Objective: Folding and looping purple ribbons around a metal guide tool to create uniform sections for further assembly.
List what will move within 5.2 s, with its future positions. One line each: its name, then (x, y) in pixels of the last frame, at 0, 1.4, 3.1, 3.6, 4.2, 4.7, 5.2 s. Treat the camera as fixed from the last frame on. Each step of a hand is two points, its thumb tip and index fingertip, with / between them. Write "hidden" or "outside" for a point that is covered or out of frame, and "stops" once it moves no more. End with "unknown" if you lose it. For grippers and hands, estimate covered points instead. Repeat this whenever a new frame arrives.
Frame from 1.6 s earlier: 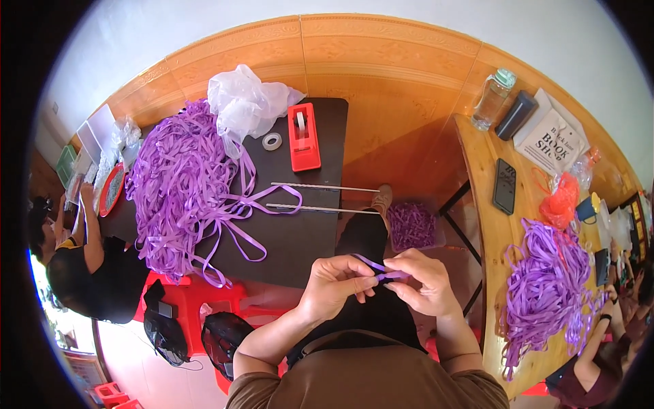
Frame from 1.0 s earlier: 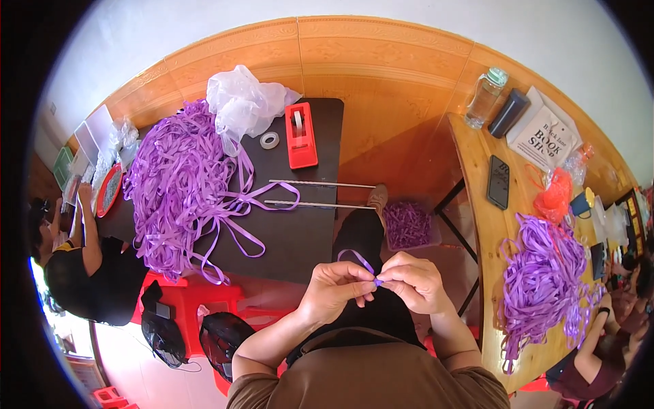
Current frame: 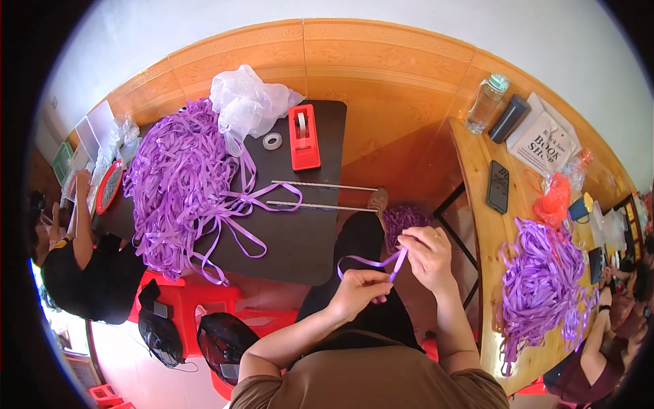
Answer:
purple ribbon loop: (388, 263) (363, 228) (352, 258) (351, 260) (353, 254) (353, 248) (353, 239)
left hand: (389, 286)/(393, 280) (369, 241)/(370, 242) (343, 312)/(349, 304) (355, 287)/(352, 285) (351, 275)/(353, 270) (353, 276)/(354, 275) (352, 279)/(353, 278)
right hand: (408, 247)/(405, 240) (350, 224)/(351, 218) (346, 321)/(341, 323) (345, 326)/(342, 326) (350, 325)/(350, 324) (360, 240)/(354, 230) (355, 252)/(352, 243)

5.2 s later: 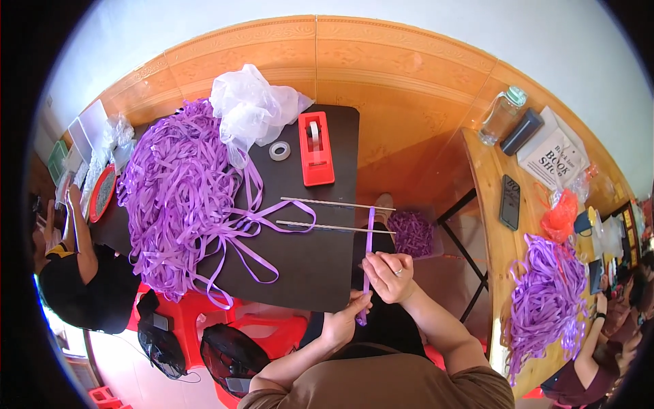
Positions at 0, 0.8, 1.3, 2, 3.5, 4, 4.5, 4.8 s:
purple ribbon loop: (368, 258) (374, 196) (368, 197) (370, 203) (369, 248) stops
left hand: (366, 298)/(367, 296) (376, 282)/(383, 276) (372, 238)/(373, 230) (368, 226)/(363, 213) (363, 292)/(370, 291) (362, 295)/(368, 297) (361, 296)/(367, 300) (361, 292)/(359, 284)
right hand: (370, 271)/(368, 263) (381, 176)/(376, 177) (368, 185)/(366, 188) (368, 198)/(366, 203) (368, 266)/(367, 275) (373, 279)/(367, 280) (367, 284)/(367, 289) (368, 289)/(366, 294)

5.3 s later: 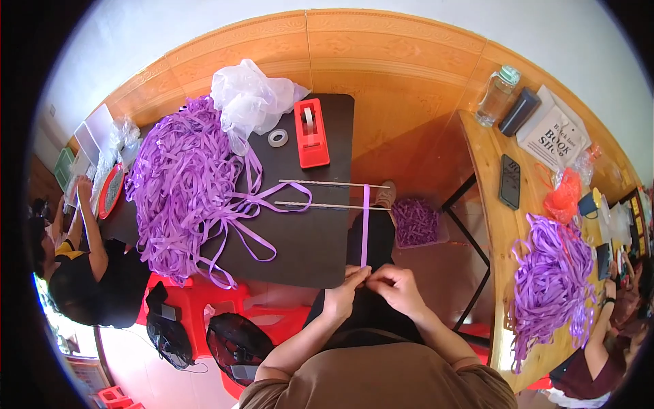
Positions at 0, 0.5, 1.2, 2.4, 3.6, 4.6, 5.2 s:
purple ribbon loop: (366, 227) (365, 222) (367, 191) (363, 204) (364, 199) (369, 206) (369, 212)
left hand: (363, 269)/(366, 270) (360, 276)/(365, 279) (378, 259)/(377, 248) (368, 212)/(371, 203) (341, 210)/(372, 208) (345, 202)/(382, 208) (344, 204)/(383, 210)
right hand: (374, 280)/(374, 277) (368, 266)/(365, 260) (376, 179)/(377, 178) (379, 212)/(373, 207) (409, 190)/(405, 187) (312, 135)/(312, 138) (323, 160)/(329, 163)

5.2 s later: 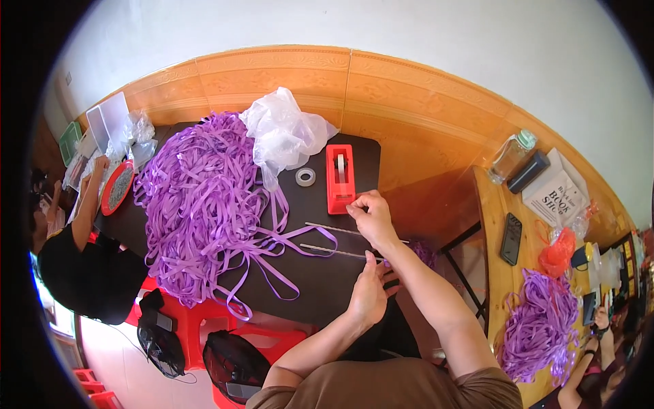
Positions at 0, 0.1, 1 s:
right hand: (349, 206)/(353, 210) (352, 209)/(355, 213) (389, 254)/(396, 254)

